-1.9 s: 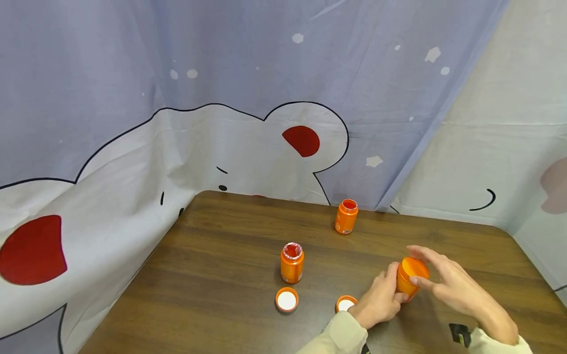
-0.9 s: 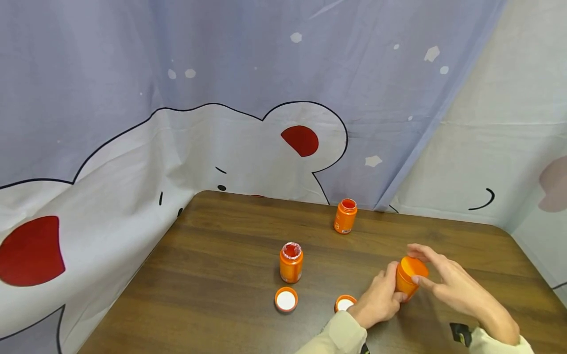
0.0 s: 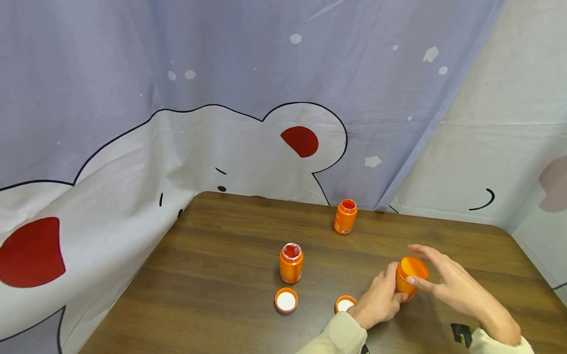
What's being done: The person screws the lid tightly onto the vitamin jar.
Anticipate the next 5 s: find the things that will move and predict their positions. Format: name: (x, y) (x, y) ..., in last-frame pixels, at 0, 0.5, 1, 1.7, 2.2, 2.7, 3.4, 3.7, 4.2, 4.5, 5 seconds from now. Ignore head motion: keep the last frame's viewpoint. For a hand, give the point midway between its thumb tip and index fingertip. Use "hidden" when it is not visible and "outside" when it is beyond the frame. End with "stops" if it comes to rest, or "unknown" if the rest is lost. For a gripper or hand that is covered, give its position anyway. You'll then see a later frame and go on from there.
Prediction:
left hand: (402, 279) (402, 279) (402, 279) (402, 279) (402, 279) (402, 280) (403, 281) (384, 266) (348, 223) (350, 211) (346, 208)
right hand: (404, 261) (404, 262) (404, 262) (404, 262) (404, 262) (405, 260) (405, 265) (406, 259) (378, 273) (373, 275) (370, 279)

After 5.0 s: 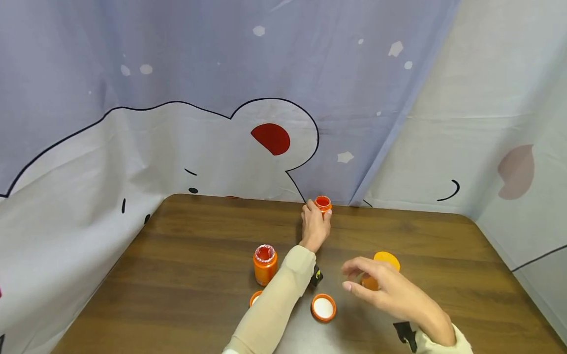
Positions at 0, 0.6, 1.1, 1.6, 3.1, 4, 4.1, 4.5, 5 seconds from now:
small orange vitamin jar: (323, 209) (324, 216) (322, 231) (317, 252) (318, 262) (318, 266) stops
small orange lid with white liner: (323, 308) (323, 308) (322, 309) (319, 310) (329, 267) (324, 253) stops
left hand: (321, 205) (322, 214) (321, 226) (317, 246) (322, 259) stops
right hand: (342, 277) (333, 286) (316, 306) (316, 312) (322, 268) (323, 252) stops

